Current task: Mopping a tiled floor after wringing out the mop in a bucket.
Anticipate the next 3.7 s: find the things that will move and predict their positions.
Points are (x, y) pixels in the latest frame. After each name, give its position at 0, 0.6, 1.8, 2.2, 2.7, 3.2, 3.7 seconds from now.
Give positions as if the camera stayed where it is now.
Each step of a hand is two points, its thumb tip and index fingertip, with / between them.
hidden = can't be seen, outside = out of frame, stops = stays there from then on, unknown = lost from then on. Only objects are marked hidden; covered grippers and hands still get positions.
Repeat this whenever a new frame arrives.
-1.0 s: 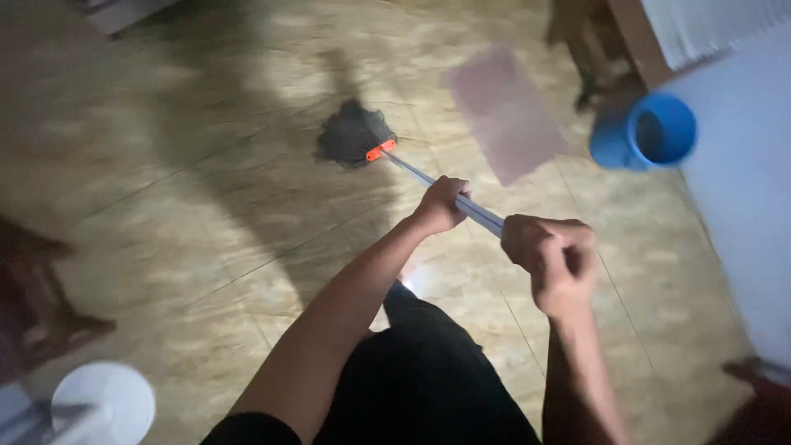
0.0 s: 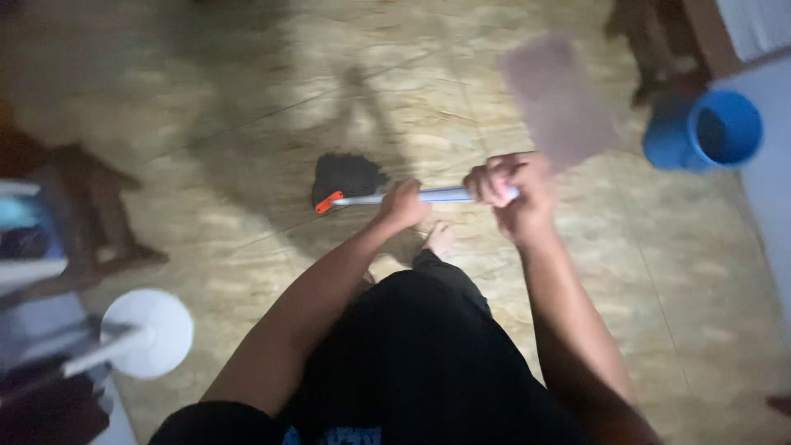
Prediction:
string mop with orange clamp and gray handle: (361, 199) (246, 286) (383, 335) (211, 394) (218, 405) (440, 378) outside
left hand: (427, 197)/(417, 188) (317, 261)/(314, 258) (432, 290)/(427, 289) (277, 331)/(270, 328) (311, 328)/(308, 332) (491, 343)/(489, 342) (437, 369)/(432, 359)
right hand: (512, 169)/(508, 197) (320, 295)/(332, 307) (474, 427)/(484, 427) (248, 436)/(268, 437) outside outside outside

